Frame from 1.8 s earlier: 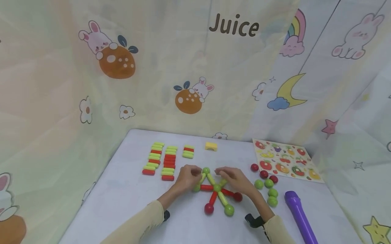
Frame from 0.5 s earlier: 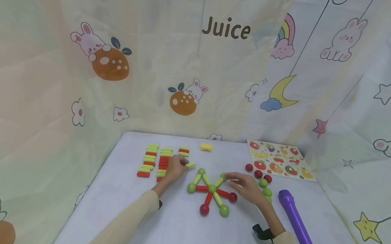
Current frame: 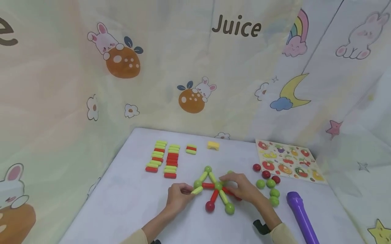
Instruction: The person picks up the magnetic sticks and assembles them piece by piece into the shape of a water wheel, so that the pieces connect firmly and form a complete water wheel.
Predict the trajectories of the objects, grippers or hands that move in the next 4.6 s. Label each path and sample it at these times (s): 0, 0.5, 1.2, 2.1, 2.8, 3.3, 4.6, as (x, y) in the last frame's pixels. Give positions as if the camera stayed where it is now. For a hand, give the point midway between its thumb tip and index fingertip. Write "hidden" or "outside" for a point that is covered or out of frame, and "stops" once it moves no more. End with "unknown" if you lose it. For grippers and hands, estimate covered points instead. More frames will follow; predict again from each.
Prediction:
lime green magnetic stick: (197, 190) (200, 172) (199, 179) (209, 170) stops
lime green magnetic stick: (191, 152) (191, 152) (191, 152) (191, 152) (194, 153) (194, 165) (197, 179)
left hand: (197, 192) (199, 176) (201, 186) (199, 176) (192, 154) (195, 167) (195, 188)
right hand: (224, 186) (220, 190) (215, 193) (216, 194) (226, 183) (227, 186) (228, 189)

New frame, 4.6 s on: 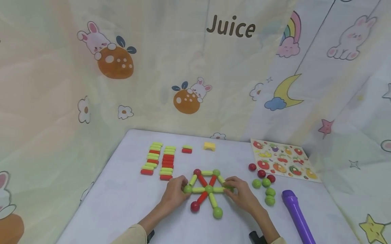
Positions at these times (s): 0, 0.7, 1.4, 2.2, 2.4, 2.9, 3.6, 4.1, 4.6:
lime green magnetic stick: (193, 180) (194, 176) (211, 167) stops
red magnetic stick: (186, 150) (186, 150) (190, 151) (191, 160) (191, 169) (191, 173) (194, 175) (199, 169) (199, 169)
lime green magnetic stick: (187, 147) (187, 147) (187, 147) (187, 147) (187, 147) (187, 147) (187, 147) (187, 147) (191, 154)
left hand: (192, 190) (194, 183) (191, 157) (191, 163) (192, 170) (193, 173) (196, 174) (189, 147) (191, 157)
right hand: (224, 190) (226, 190) (226, 200) (224, 203) (223, 203) (222, 203) (222, 203) (228, 189) (220, 193)

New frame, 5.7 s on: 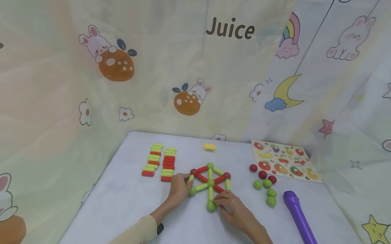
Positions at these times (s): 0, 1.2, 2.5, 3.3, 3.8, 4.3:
red magnetic stick: (166, 179) (166, 179) hidden (168, 181) (176, 189) (184, 189)
left hand: (193, 179) (196, 186) (182, 178) (168, 182) (177, 189) (186, 190)
right hand: (217, 207) (217, 207) (228, 195) (236, 192) (234, 199) (227, 206)

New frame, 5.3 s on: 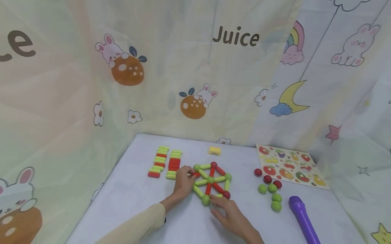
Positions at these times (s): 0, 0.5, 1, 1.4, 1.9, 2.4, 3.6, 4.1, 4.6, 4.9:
lime green magnetic stick: (171, 177) (171, 177) (171, 177) (171, 177) (171, 177) (171, 177) (179, 176) (182, 179) (203, 166) (213, 168)
left hand: (197, 176) (194, 174) (196, 176) (197, 180) (199, 181) (193, 178) (177, 179) (183, 181) (202, 169) (213, 169)
right hand: (209, 209) (212, 206) (212, 206) (212, 205) (213, 205) (230, 198) (243, 194) (244, 196) (247, 196) (249, 197)

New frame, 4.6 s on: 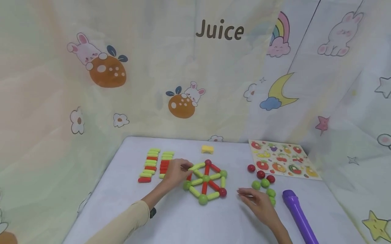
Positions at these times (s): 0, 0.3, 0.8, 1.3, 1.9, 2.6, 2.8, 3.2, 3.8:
lime green magnetic stick: (194, 167) (204, 168) (206, 171) (205, 169) (205, 171) stops
green magnetic ball: (272, 201) (272, 201) (272, 201) (272, 201) (272, 201) (272, 201) (268, 201) (261, 201) (226, 176)
left hand: (194, 170) (205, 169) (209, 169) (210, 169) (211, 170) (203, 171) (193, 173) (189, 175) (195, 168)
right hand: (241, 195) (243, 195) (243, 196) (242, 196) (240, 196) (263, 192) (271, 199) (262, 203) (227, 178)

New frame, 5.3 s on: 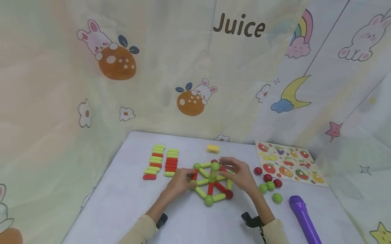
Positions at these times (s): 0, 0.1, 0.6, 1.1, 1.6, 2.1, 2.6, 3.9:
lime green magnetic stick: (169, 174) (169, 174) (170, 174) (173, 177) (209, 178) (217, 175) stops
red magnetic stick: (170, 169) (170, 169) (170, 169) (170, 169) (170, 169) (170, 169) (170, 169) (204, 190)
left hand: (198, 179) (193, 177) (173, 174) (173, 181) (211, 184) (219, 179) (208, 175) (208, 193)
right hand: (222, 167) (230, 170) (244, 183) (241, 185) (239, 186) (239, 187) (231, 184) (237, 185)

